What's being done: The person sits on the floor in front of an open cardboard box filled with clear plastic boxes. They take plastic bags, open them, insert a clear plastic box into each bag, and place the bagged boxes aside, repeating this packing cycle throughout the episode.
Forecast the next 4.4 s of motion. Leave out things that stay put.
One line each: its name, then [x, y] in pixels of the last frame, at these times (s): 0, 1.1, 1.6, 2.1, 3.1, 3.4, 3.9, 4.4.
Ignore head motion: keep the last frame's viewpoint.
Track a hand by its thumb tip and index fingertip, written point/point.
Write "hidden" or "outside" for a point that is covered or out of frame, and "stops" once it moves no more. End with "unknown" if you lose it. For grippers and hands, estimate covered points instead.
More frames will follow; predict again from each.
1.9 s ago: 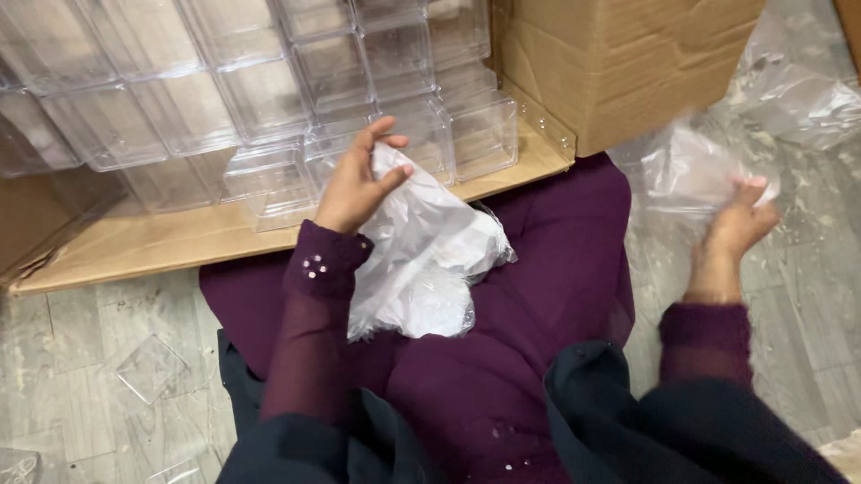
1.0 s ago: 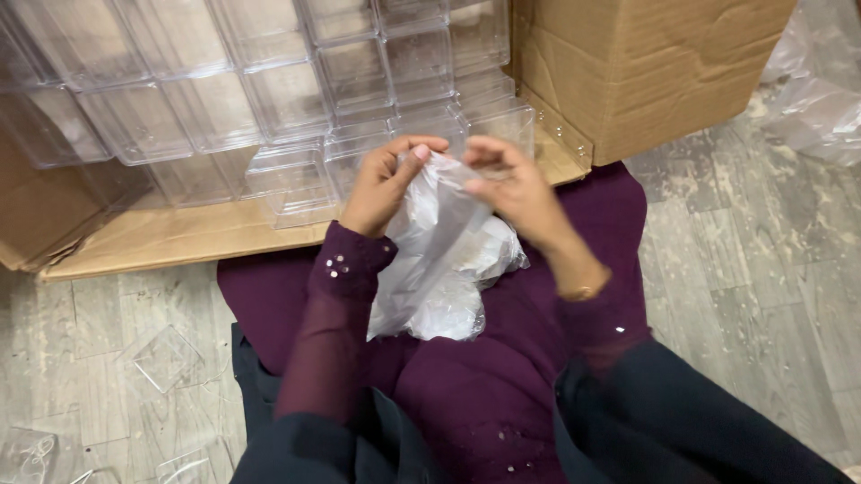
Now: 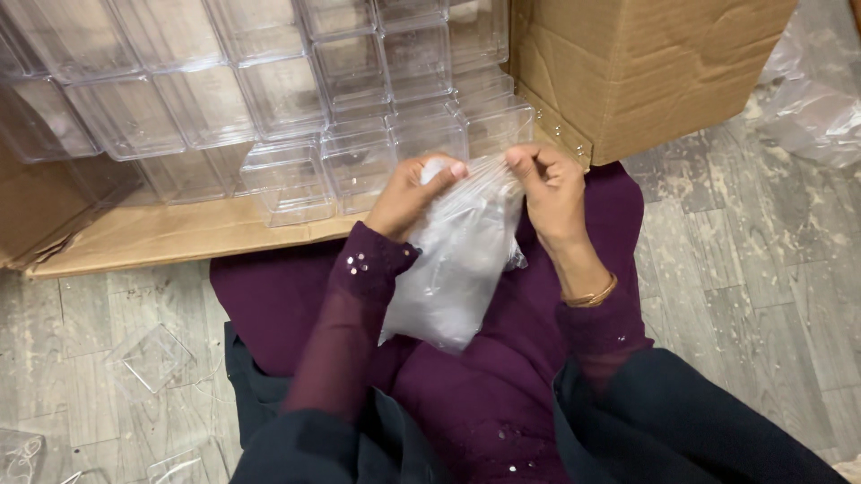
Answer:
bunch of thin plastic bags: [420, 289] [427, 283] [375, 283] [364, 227] [381, 286] [367, 294] [328, 273] [318, 290]
clear plastic bag: [457, 249] [482, 214] [436, 261] [687, 208] hidden hidden hidden hidden
clear plastic box: hidden [493, 198] [436, 267] [690, 212] hidden hidden hidden hidden
clear plastic bag: hidden hidden hidden hidden [409, 236] [417, 235] [437, 199] [468, 230]
left hand: [459, 171]/[462, 180] [451, 159]/[459, 157] [442, 126]/[439, 121] [340, 138]/[345, 129] [399, 173]/[409, 177] [374, 172]/[380, 187] [403, 150]/[398, 132] [433, 179]/[428, 176]
right hand: [514, 155]/[509, 159] [541, 162]/[533, 157] [452, 219]/[434, 212] [762, 211]/[765, 213] [443, 163]/[439, 163] [511, 167]/[505, 184] [494, 144]/[477, 122] [503, 170]/[490, 173]

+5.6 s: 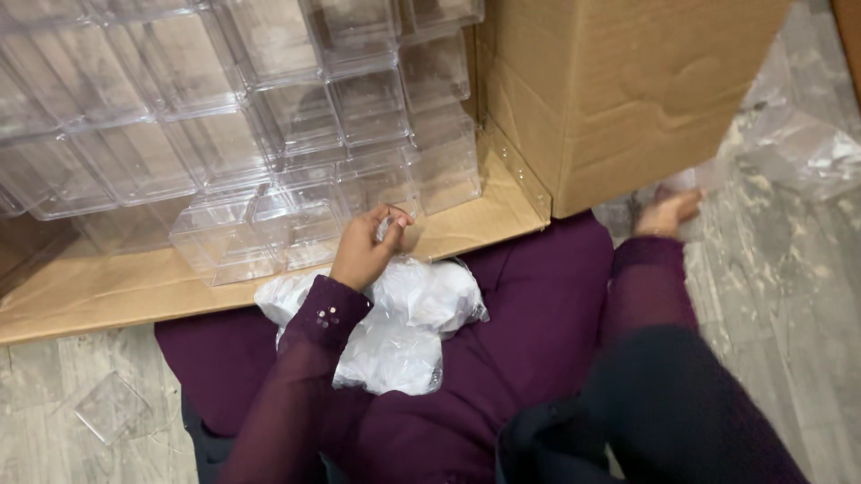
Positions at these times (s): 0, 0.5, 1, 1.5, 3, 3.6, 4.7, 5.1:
bunch of thin plastic bags: [377, 296] [388, 290] [382, 310] [340, 334] [338, 352] [376, 321] [330, 316] [300, 308]
clear plastic bag: hidden hidden hidden [375, 312] [388, 311] [666, 178] hidden hidden
clear plastic box: hidden hidden hidden hidden [394, 332] [668, 177] hidden hidden
clear plastic bag: hidden hidden hidden hidden hidden hidden [363, 270] [296, 259]
clear plastic box: hidden hidden hidden hidden hidden hidden [238, 213] [258, 212]
left hand: [403, 219]/[406, 223] [392, 222]/[405, 201] [375, 228]/[389, 215] [294, 238]/[304, 254] [357, 183]/[356, 182] [355, 202]/[372, 194] [281, 233]/[292, 247] [212, 231]/[212, 221]
right hand: [713, 186]/[687, 186] [677, 182]/[668, 176] [406, 240]/[407, 226] [408, 224]/[408, 257] [398, 257]/[381, 263] [712, 167]/[696, 166] [446, 205]/[433, 218] [299, 188]/[272, 170]

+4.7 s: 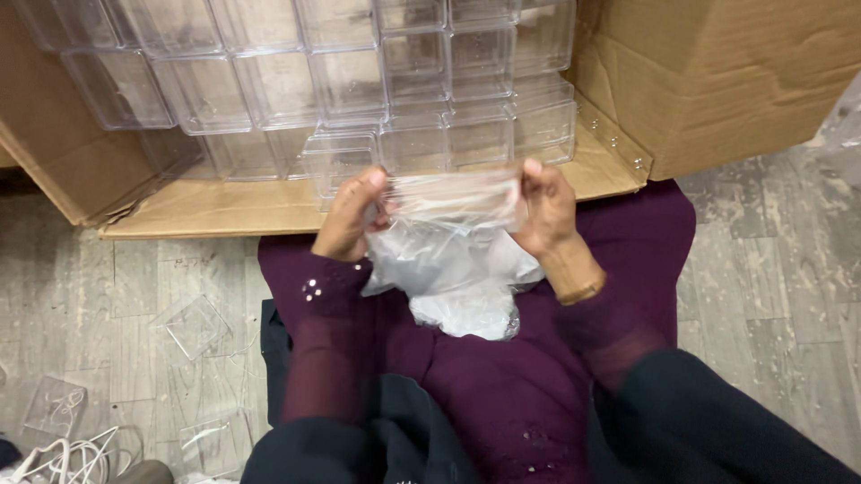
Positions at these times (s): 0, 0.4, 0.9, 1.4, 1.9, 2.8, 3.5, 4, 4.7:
bunch of thin plastic bags: [410, 262] [373, 258] [414, 282] [405, 313] [455, 237] [476, 231] [456, 265] [476, 258] [416, 265]
clear plastic bag: [447, 222] [377, 211] [449, 255] [468, 270] [725, 242] hidden hidden hidden hidden
clear plastic box: [343, 155] [352, 160] [449, 249] [468, 285] [723, 241] hidden hidden hidden hidden
clear plastic bag: hidden hidden hidden hidden hidden hidden [516, 192] [552, 227] [533, 282]
clear plastic box: hidden hidden hidden hidden hidden hidden hidden [558, 207] [528, 295]
left hand: [378, 178]/[383, 193] [307, 175]/[307, 166] [403, 206]/[410, 203] [466, 136]/[458, 149] [445, 143]/[463, 153] [493, 158]/[499, 151] [503, 130]/[486, 132] [519, 152]/[524, 147] [569, 161]/[560, 160]
right hand: [533, 167]/[518, 179] [390, 143]/[369, 124] [484, 204]/[483, 193] [488, 218]/[464, 222] [793, 245]/[778, 245] [512, 178]/[511, 172] [589, 117]/[581, 115] [617, 159]/[612, 141] [564, 237]/[535, 232]

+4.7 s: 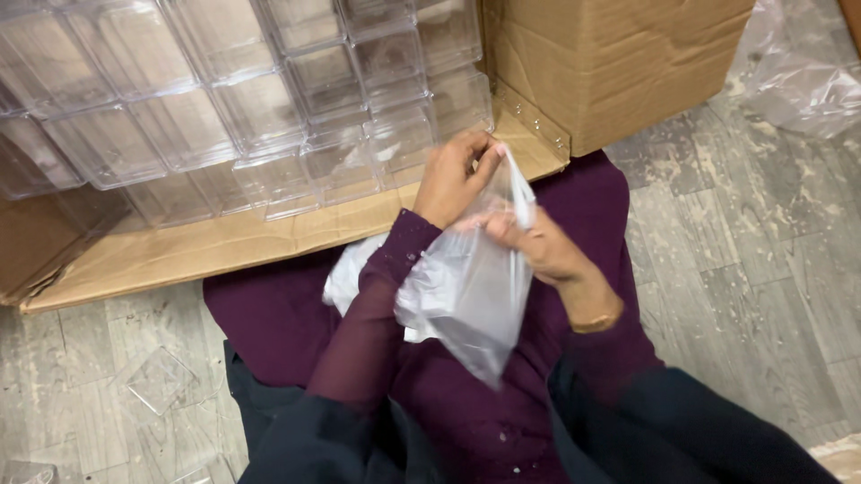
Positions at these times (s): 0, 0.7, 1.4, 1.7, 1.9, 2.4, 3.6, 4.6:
bunch of thin plastic bags: [370, 280] [440, 256] [434, 262] [415, 288] [398, 292] [406, 268] [443, 265] [430, 269]
clear plastic bag: hidden hidden hidden [441, 238] [429, 218] [432, 190] [701, 153] hidden
clear plastic box: hidden hidden hidden hidden hidden [423, 147] [704, 153] hidden
left hand: [500, 151]/[493, 151] [441, 150]/[462, 156] [447, 168]/[459, 168] [417, 168]/[427, 179] [385, 154]/[389, 166] [381, 148]/[373, 131] [461, 161]/[458, 145] [438, 179]/[443, 176]
right hand: [507, 227]/[481, 226] [675, 137]/[704, 118] [470, 178]/[466, 172] [467, 170]/[460, 184] [508, 138]/[503, 156] [466, 133]/[447, 112] [780, 150]/[768, 147] [467, 194]/[465, 190]

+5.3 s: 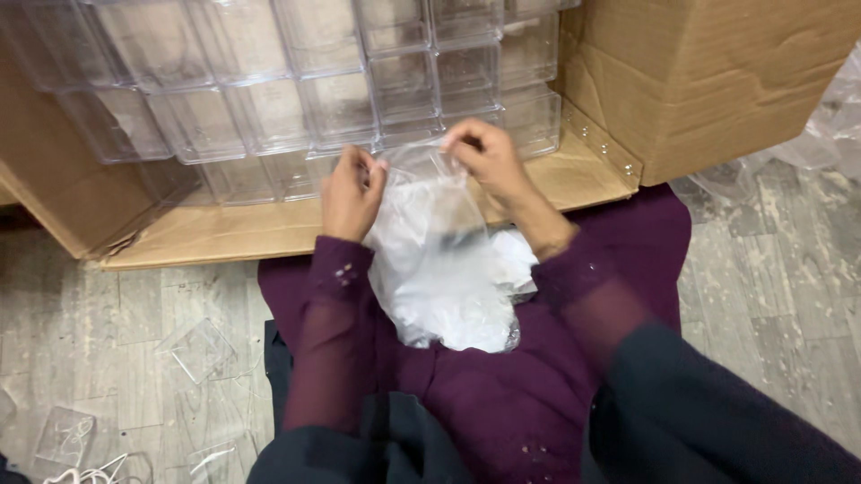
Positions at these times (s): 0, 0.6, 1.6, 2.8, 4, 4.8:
bunch of thin plastic bags: [430, 298] [436, 308] [465, 284] [466, 275] [439, 298] [407, 287]
clear plastic bag: [428, 235] [466, 261] [734, 229] hidden hidden hidden
clear plastic box: hidden [470, 241] [734, 232] hidden hidden hidden
clear plastic bag: hidden hidden hidden hidden [403, 240] [463, 260]
clear plastic box: [349, 179] [349, 179] [349, 179] [349, 179] [388, 207] [466, 276]
left hand: [378, 167]/[367, 170] [422, 205]/[430, 204] [496, 200]/[494, 165] [471, 200]/[478, 186] [333, 182]/[331, 190] [430, 110]/[428, 114]
right hand: [452, 148]/[448, 145] [516, 195]/[507, 187] [800, 261]/[777, 243] [496, 212]/[496, 187] [419, 165]/[416, 152] [466, 209]/[425, 207]

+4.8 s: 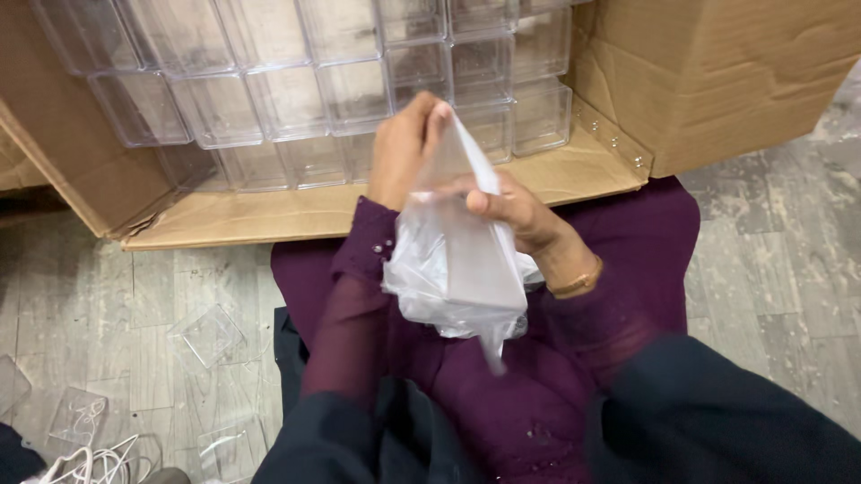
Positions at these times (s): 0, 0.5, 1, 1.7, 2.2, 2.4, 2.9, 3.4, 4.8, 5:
bunch of thin plastic bags: [417, 276] [502, 250] [484, 229] [470, 265] [468, 277] [470, 280] [489, 247] [478, 279] [514, 262] [511, 261]
clear plastic bag: [474, 249] [734, 257] hidden hidden hidden hidden hidden hidden hidden hidden
clear plastic box: [478, 262] [737, 260] hidden hidden hidden hidden hidden hidden hidden hidden
clear plastic bag: hidden hidden hidden hidden [493, 222] [513, 220] [544, 170] [552, 239] [750, 194] hidden
clear plastic box: hidden [541, 115] [541, 115] [541, 115] [541, 115] [541, 115] [539, 130] [557, 221] [753, 195] hidden
left hand: [444, 101]/[442, 105] [507, 263]/[474, 240] [471, 217]/[451, 214] [476, 164]/[478, 156] [465, 153]/[474, 162] [462, 137]/[461, 148] [500, 121]/[508, 112] [517, 160]/[524, 164] [542, 173]/[551, 167] [536, 171]/[545, 166]
right hand: [479, 196]/[437, 196] [799, 265]/[782, 252] [721, 166]/[728, 163] [505, 179]/[507, 170] [521, 160]/[510, 170] [592, 144]/[580, 163] [579, 107]/[559, 88] [603, 175]/[601, 170] [808, 208]/[783, 204] [798, 147]/[775, 144]

